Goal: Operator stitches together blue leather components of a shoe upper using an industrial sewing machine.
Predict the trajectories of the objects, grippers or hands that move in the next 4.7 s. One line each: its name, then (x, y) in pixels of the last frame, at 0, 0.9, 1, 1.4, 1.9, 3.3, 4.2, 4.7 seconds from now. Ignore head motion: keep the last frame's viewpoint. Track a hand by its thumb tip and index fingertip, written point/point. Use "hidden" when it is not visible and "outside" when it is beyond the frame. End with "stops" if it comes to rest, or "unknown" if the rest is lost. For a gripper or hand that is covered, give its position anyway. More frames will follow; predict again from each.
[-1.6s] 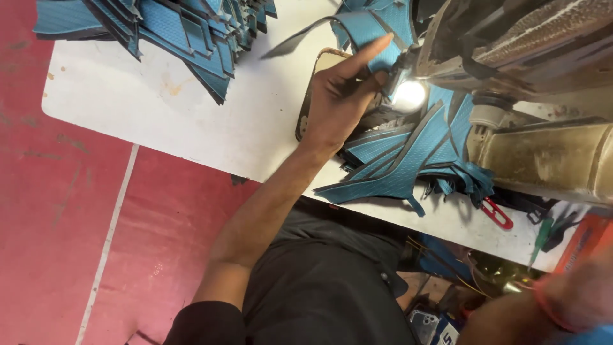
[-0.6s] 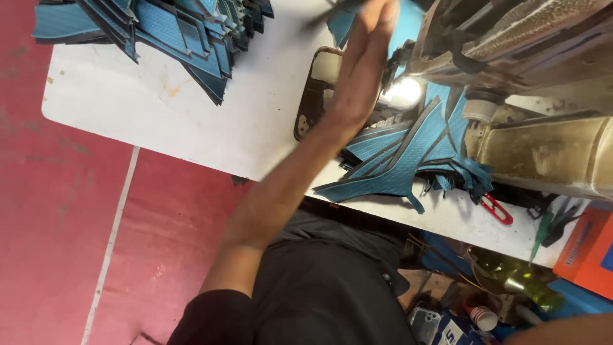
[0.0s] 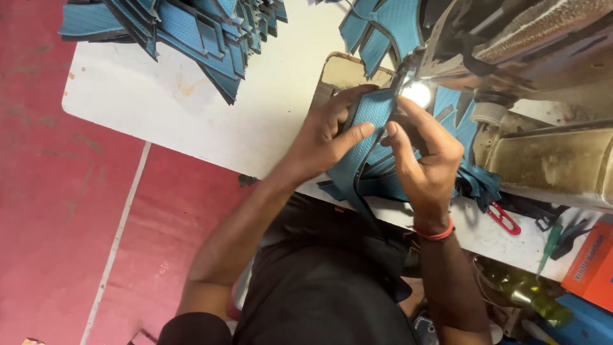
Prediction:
blue leather shoe upper piece: (362, 134) (363, 123) (364, 119) (367, 103) (368, 88) (384, 43) (391, 35) (391, 35)
blue leather shoe upper piece: (388, 187) (388, 187) (388, 187) (388, 187) (388, 187) (388, 187) (417, 171) (405, 173)
left hand: (371, 131)/(374, 91) (358, 121)/(356, 81) (358, 120)/(356, 78) (361, 116)/(355, 78) (362, 108)/(352, 70) (373, 100)/(376, 68) (417, 177)/(409, 155) (400, 200)/(395, 155)
right hand: (390, 124)/(399, 97) (378, 116)/(388, 97) (377, 117)/(388, 96) (377, 117)/(387, 99) (381, 116)/(389, 99) (441, 146)/(456, 129) (559, 220)/(586, 203) (421, 173)/(423, 163)

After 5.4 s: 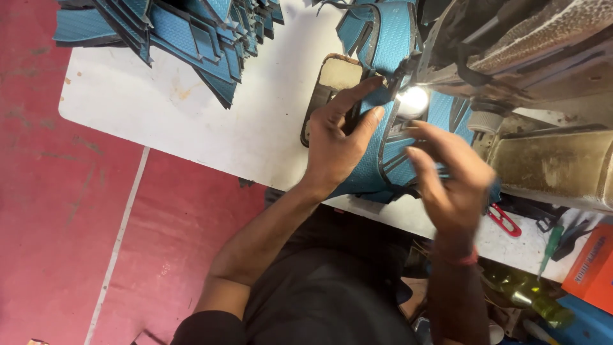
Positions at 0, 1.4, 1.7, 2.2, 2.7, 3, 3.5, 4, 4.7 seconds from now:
blue leather shoe upper piece: (393, 34) (416, 9) (391, 21) stops
blue leather shoe upper piece: (369, 158) (377, 146) (379, 145) (367, 148) (370, 134) (369, 116) (374, 77) (374, 60) (365, 89)
left hand: (380, 111)/(379, 80) outside (369, 83)/(358, 51) (381, 169)/(353, 110) (371, 157)/(366, 137) (376, 136)/(370, 116) (379, 108)/(386, 78) (383, 90)/(387, 59) (386, 107)/(382, 86)
right hand: (413, 144)/(419, 124) (385, 134)/(404, 118) (393, 129)/(409, 99) (386, 127)/(397, 107) (387, 130)/(397, 111) (389, 127)/(395, 108) (377, 138)/(385, 112) (390, 124)/(388, 105) (595, 232)/(607, 234)

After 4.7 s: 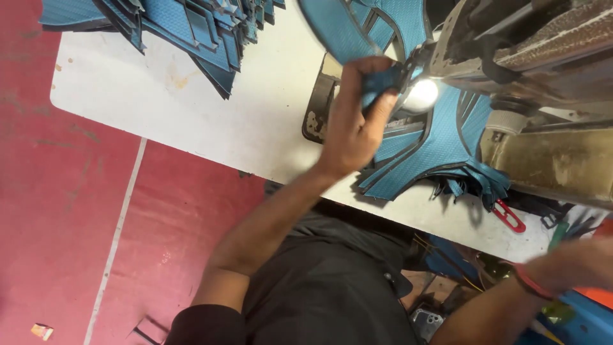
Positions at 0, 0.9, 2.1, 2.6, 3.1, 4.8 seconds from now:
blue leather shoe upper piece: (369, 72) (380, 68) (372, 75) (388, 47) (398, 43) (388, 31)
left hand: (391, 93)/(386, 70) (387, 95)/(391, 66) (380, 118)/(375, 83) (372, 123)/(375, 90) (373, 102)/(391, 61) (405, 65)/(385, 25)
right hand: (598, 222)/(611, 224) outside/(598, 225) (394, 107)/(402, 87) stops

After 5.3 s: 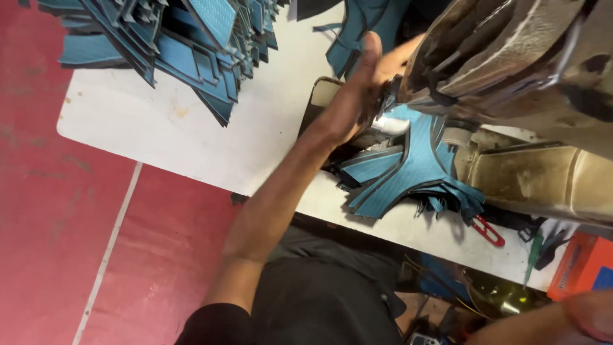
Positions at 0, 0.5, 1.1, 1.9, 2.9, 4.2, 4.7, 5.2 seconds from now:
blue leather shoe upper piece: (369, 34) (348, 148) (340, 152) (346, 126) (345, 103) (362, 70) (364, 63) (360, 57)
left hand: (361, 50)/(364, 34) (351, 130)/(357, 103) (343, 133)/(336, 97) (343, 138)/(335, 104) (343, 126)/(317, 89) (355, 117)/(357, 89) (364, 100)/(362, 73) (403, 187)/(400, 155)
right hand: (596, 220)/(600, 204) (368, 142)/(376, 114) (357, 134)/(366, 115) (357, 133)/(365, 116) (359, 131)/(368, 118) (394, 157)/(403, 141) (545, 216)/(595, 233) (493, 190)/(515, 177)

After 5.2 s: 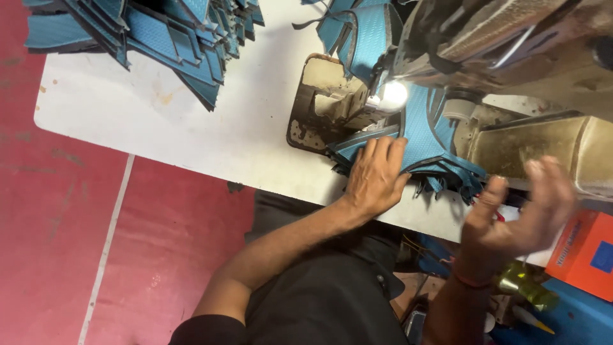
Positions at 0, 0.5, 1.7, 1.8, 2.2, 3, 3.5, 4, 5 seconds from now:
blue leather shoe upper piece: (370, 34) (370, 34) (370, 34) (370, 34) (355, 33) (349, 18) stops
blue leather shoe upper piece: (420, 146) (412, 152) (350, 156) (349, 158) (348, 154) (356, 142) (347, 148) (347, 140) (346, 68)
left hand: (406, 175)/(403, 141) (380, 218)/(392, 181) (359, 107)/(359, 83) (356, 109)/(356, 85) (359, 69)/(353, 32) (354, 112)/(342, 77) (355, 165)/(329, 117) (357, 161)/(348, 124) (358, 97)/(360, 74)
right hand: (505, 178)/(529, 164) (421, 157)/(426, 184) (569, 205)/(602, 211) (570, 213)/(595, 217) (399, 140)/(418, 114) (369, 119)/(383, 89) (367, 121)/(375, 102) (368, 123)/(374, 104) (357, 130)/(362, 107)

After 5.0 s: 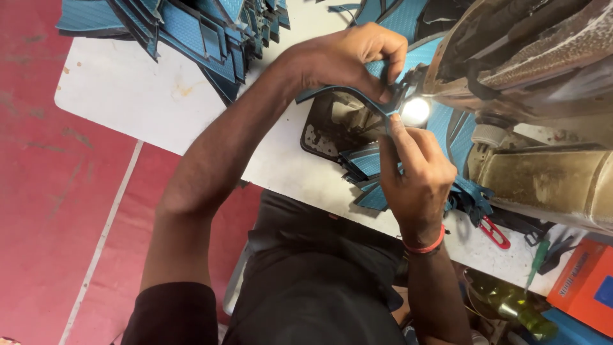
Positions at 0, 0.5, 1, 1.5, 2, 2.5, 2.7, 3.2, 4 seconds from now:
blue leather shoe upper piece: (381, 77) (386, 65) (367, 93) (385, 89) (376, 93) (372, 105) (374, 105) (384, 91) (396, 76)
left hand: (387, 107)/(392, 84) (387, 97)/(386, 74) (395, 115)/(385, 101) (392, 110)/(400, 83) (385, 114)/(390, 88) (388, 121)/(382, 102) (384, 122)/(380, 100) (380, 153)/(377, 126) (377, 117)/(393, 82)
right hand: (384, 139)/(392, 117) (396, 125)/(399, 108) (578, 213)/(593, 207) (558, 235)/(610, 247) (609, 259)/(588, 262) (403, 149)/(415, 129) (394, 139)/(403, 118) (395, 131)/(404, 114) (393, 133)/(400, 116)

